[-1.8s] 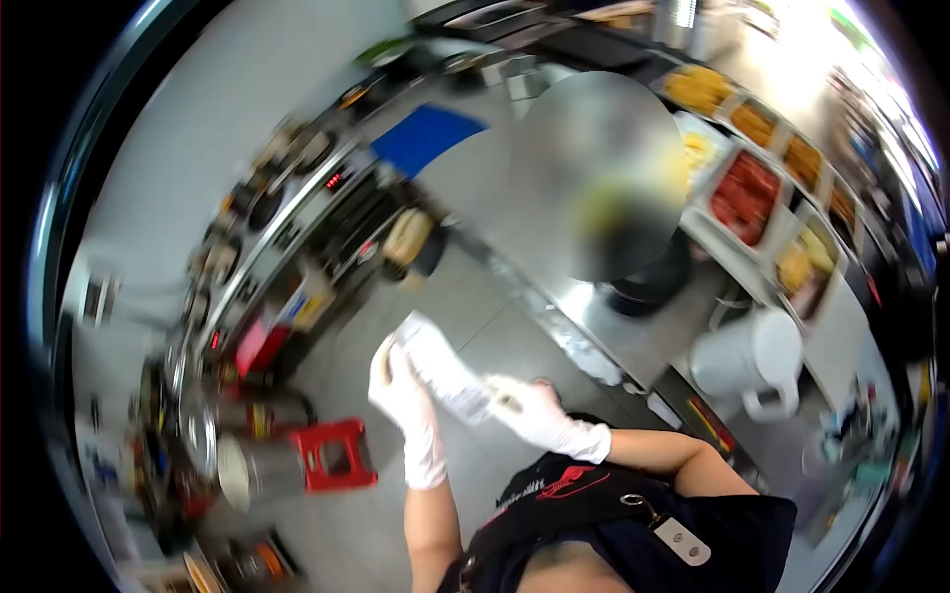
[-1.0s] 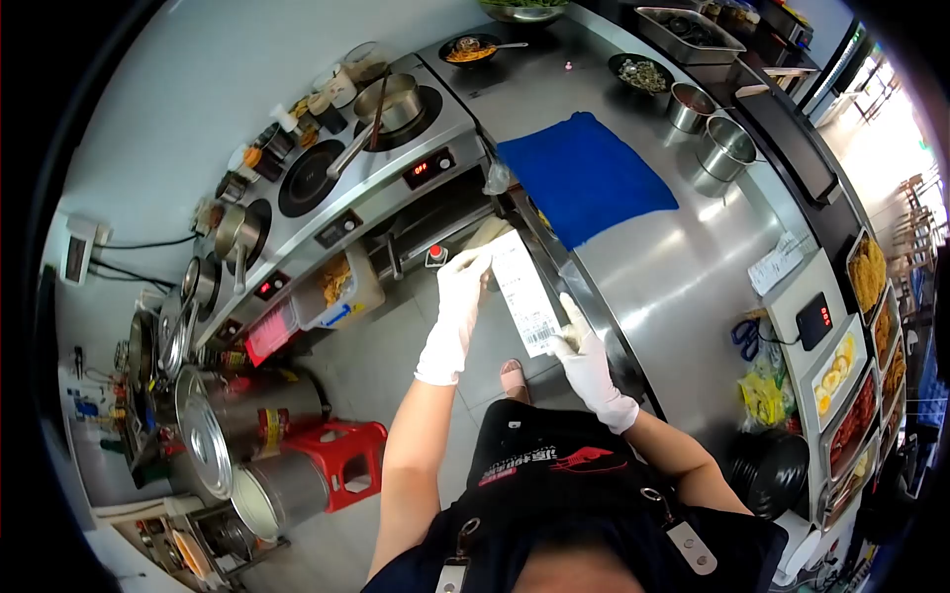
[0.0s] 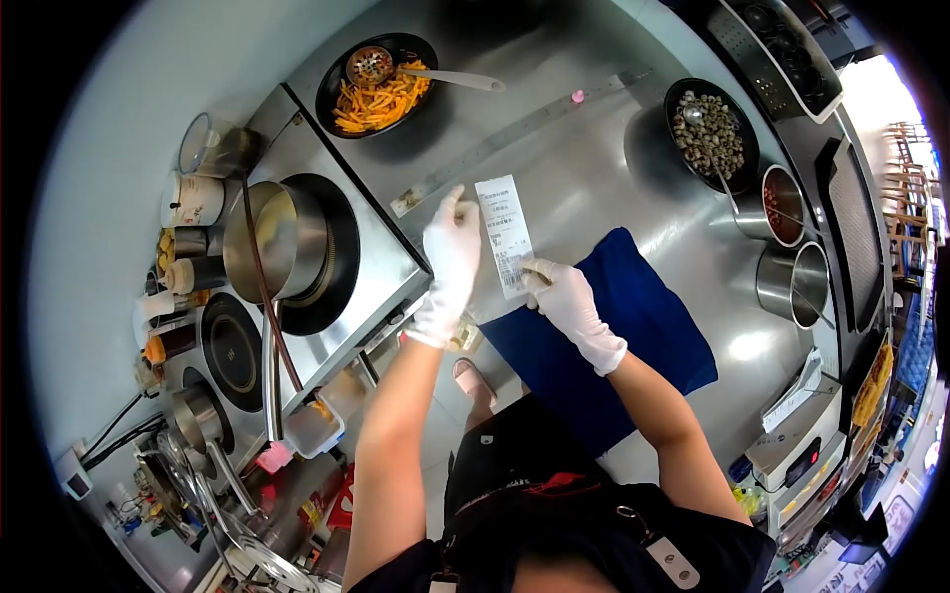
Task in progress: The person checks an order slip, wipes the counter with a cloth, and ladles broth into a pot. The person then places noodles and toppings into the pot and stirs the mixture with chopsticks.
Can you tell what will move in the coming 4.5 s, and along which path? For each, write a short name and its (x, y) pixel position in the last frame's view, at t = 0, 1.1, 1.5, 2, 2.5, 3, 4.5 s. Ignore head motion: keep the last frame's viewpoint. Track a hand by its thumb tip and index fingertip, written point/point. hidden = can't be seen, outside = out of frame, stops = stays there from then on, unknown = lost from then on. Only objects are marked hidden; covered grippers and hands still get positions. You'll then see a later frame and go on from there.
blue cloth: (616, 341) (616, 341) (616, 341) (592, 344) (585, 341) (577, 345) (560, 370)
left hand: (474, 208)/(464, 193) (482, 246)/(478, 224) (489, 287)/(501, 267) (497, 297)/(507, 280) (498, 299)/(507, 280) (498, 297)/(505, 280) (461, 408)/(465, 401)
right hand: (530, 281)/(524, 268) (584, 102)/(591, 102) (614, 194)/(623, 176) (621, 265)/(625, 259) (576, 273)/(582, 264) (536, 288)/(533, 277) (573, 329)/(578, 331)

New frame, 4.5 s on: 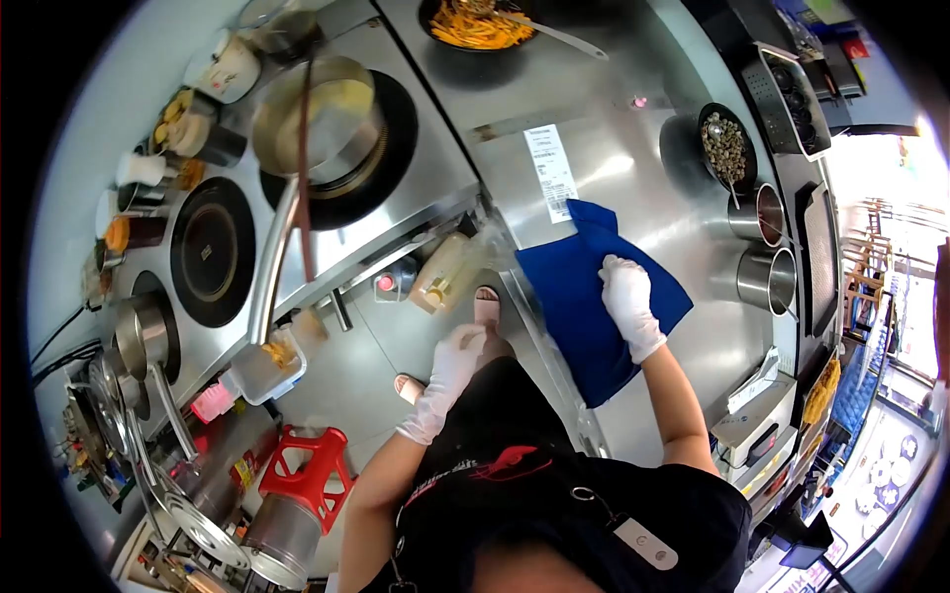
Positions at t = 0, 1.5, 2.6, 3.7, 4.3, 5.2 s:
blue cloth: (597, 301) (349, 425) stops
long-handled steel ladle: (122, 423) (122, 423) (90, 379) (135, 381) (124, 396) (113, 416)
large steel stockpot lid: hidden (94, 474) (98, 425) (100, 450) stops
left hand: (479, 337)/(482, 332) (142, 513)/(143, 509) (94, 426)/(98, 425) (104, 451)/(104, 447) stops
right hand: (603, 271)/(608, 273) (136, 497)/(148, 505) (88, 465)/(89, 452) (114, 405)/(116, 403) (106, 419)/(106, 421) (92, 461)/(98, 455)

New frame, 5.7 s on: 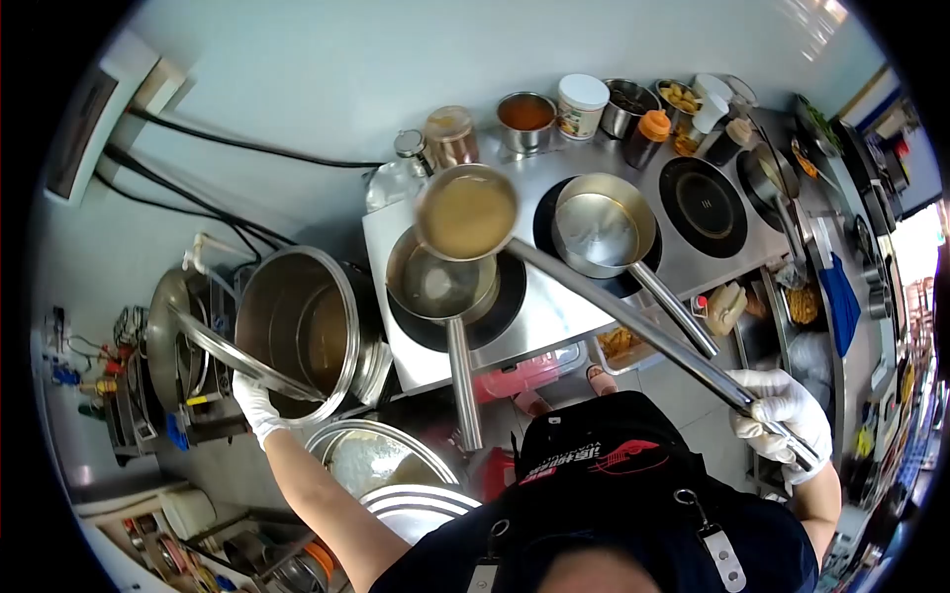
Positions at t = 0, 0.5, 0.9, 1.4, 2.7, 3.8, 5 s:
long-handled steel ladle: (582, 286) (701, 294) (690, 281) (682, 256) (342, 314) (405, 273) (688, 253)
large steel stockpot lid: (242, 356) (246, 349) (247, 350) (250, 354) (242, 360) (242, 356) (272, 317)
left hand: (247, 362)/(252, 355) (244, 351)/(252, 345) (243, 353)/(253, 347) (247, 357)/(256, 354) (242, 369)/(245, 368) (238, 367)/(244, 369) (261, 323)/(270, 330)
right hand: (757, 410)/(722, 378) (775, 399)/(765, 373) (750, 405)/(752, 364) (744, 409)/(747, 361) (334, 316)/(341, 319) (537, 278)/(508, 272) (764, 415)/(763, 368)

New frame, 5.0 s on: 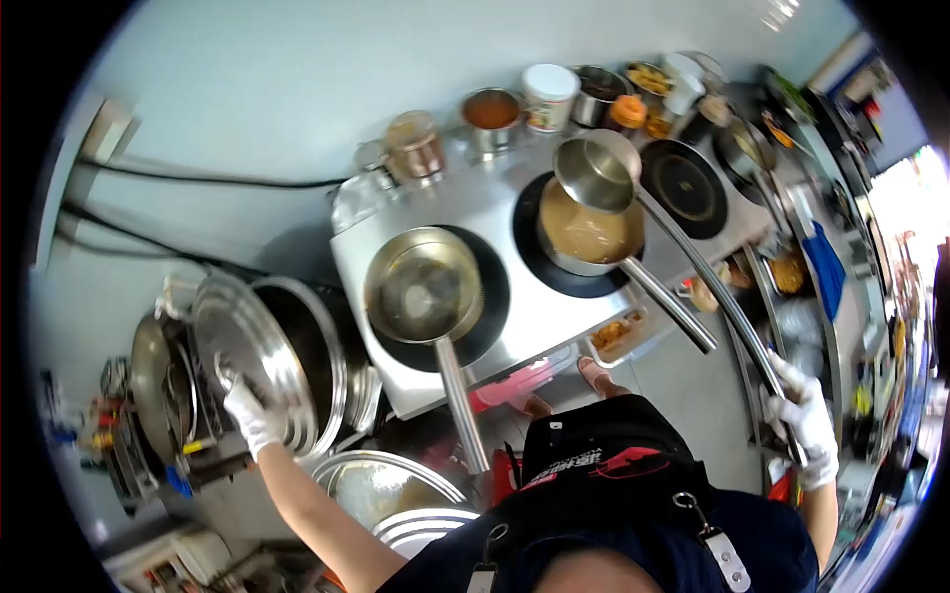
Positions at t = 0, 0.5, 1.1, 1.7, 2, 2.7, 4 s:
blue cloth: (824, 267) (824, 267) (824, 267) (824, 267) (824, 267) (824, 267) (719, 214)
long-handled steel ladle: (683, 249) (503, 317) (475, 370) stops
large steel stockpot lid: (252, 362) (267, 369) (283, 369) stops
left hand: (242, 369)/(252, 375) (255, 369)/(265, 376) (282, 371)/(272, 373) (600, 419)/(614, 372) (554, 488)/(558, 446) (641, 427)/(651, 423) (688, 311)/(682, 312)
right hand: (774, 408)/(768, 360) (641, 372)/(619, 357) (759, 283)/(737, 287) (625, 325)/(621, 323) (601, 323)/(605, 317) (694, 366)/(694, 363) (754, 214)/(745, 209)

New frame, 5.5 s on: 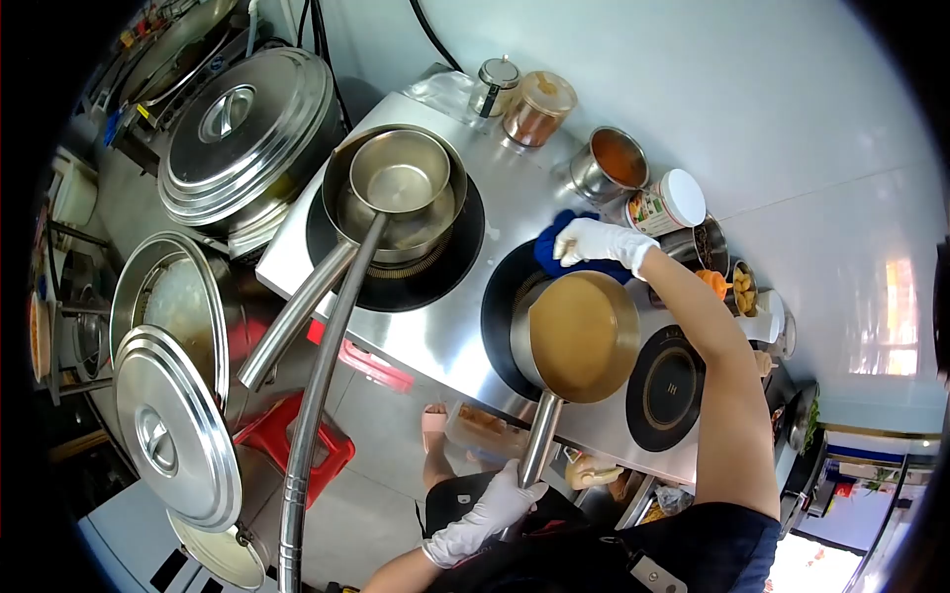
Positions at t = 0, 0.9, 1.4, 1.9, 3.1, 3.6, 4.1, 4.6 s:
blue cloth: (572, 249) (473, 272) (547, 209) (631, 288) (667, 548) (694, 567) outside outside
left hand: (546, 484)/(532, 474) (544, 484)/(530, 474) (546, 483)/(534, 474) (551, 482)/(542, 478) (462, 469)/(436, 446) (624, 586)/(614, 571) (697, 592)/(702, 588) outside
right hand: (567, 264)/(563, 259) (481, 298)/(471, 281) (561, 223)/(556, 218) (622, 309)/(622, 306) (676, 545)/(679, 541) (688, 578)/(690, 579) outside outside

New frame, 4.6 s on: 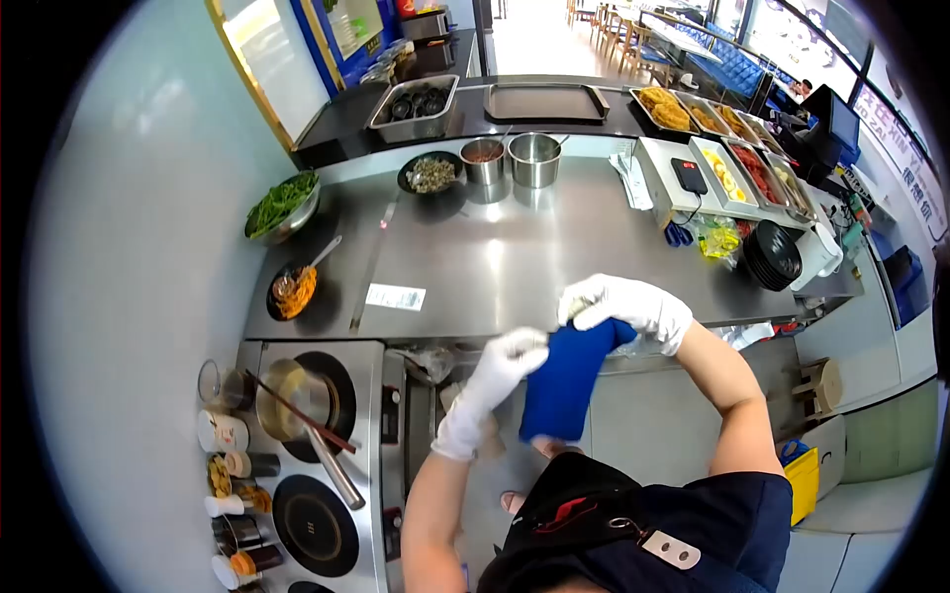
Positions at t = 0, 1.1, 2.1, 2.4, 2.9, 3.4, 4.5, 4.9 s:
blue cloth: (566, 375) (543, 273) (507, 304) (507, 304) (507, 304) hidden hidden hidden
left hand: (541, 358)/(545, 350) (474, 278)/(473, 272) (566, 579)/(566, 582) outside outside outside outside outside
right hand: (580, 327)/(571, 325) (586, 237)/(580, 231) (469, 389)/(456, 378) outside outside outside outside outside

